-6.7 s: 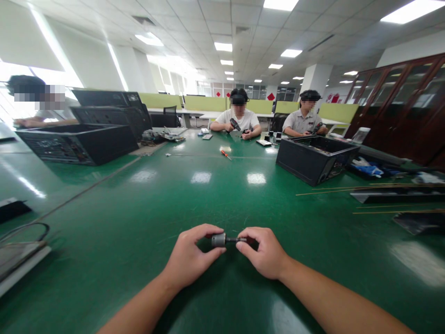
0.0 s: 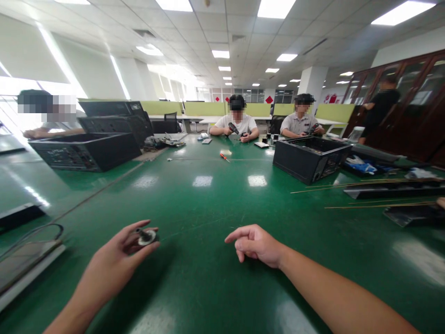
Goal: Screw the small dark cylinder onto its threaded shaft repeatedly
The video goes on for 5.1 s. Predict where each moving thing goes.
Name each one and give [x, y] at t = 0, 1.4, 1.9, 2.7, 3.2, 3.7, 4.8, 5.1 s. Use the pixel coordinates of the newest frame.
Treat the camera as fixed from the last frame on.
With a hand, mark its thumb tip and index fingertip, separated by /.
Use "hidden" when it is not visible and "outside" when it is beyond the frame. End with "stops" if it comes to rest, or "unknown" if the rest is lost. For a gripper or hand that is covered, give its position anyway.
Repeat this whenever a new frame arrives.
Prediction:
right hand: [232, 246]/[224, 244] [233, 239]/[230, 236] [232, 241]/[230, 238] [233, 240]/[231, 239] [232, 243]/[232, 239] [232, 240]/[232, 239] [235, 238]/[233, 237] [235, 238]/[234, 237]

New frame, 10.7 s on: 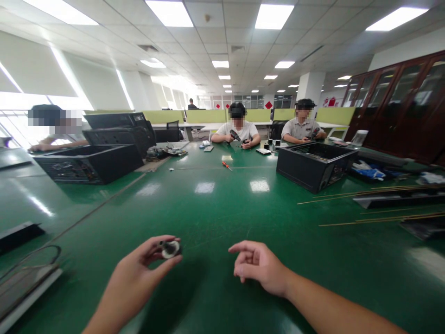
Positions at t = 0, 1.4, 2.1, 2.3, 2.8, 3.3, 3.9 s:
small dark metal cylinder with threaded shaft: [170, 249] [236, 255] stops
left hand: [178, 257]/[173, 241] [233, 261]/[236, 252] [232, 261]/[237, 252] [231, 261]/[237, 252] [231, 262]/[235, 252] [229, 262]/[234, 252] [228, 259]/[233, 250]
right hand: [234, 276]/[228, 255] [241, 262]/[237, 255] [240, 260]/[240, 260] stops

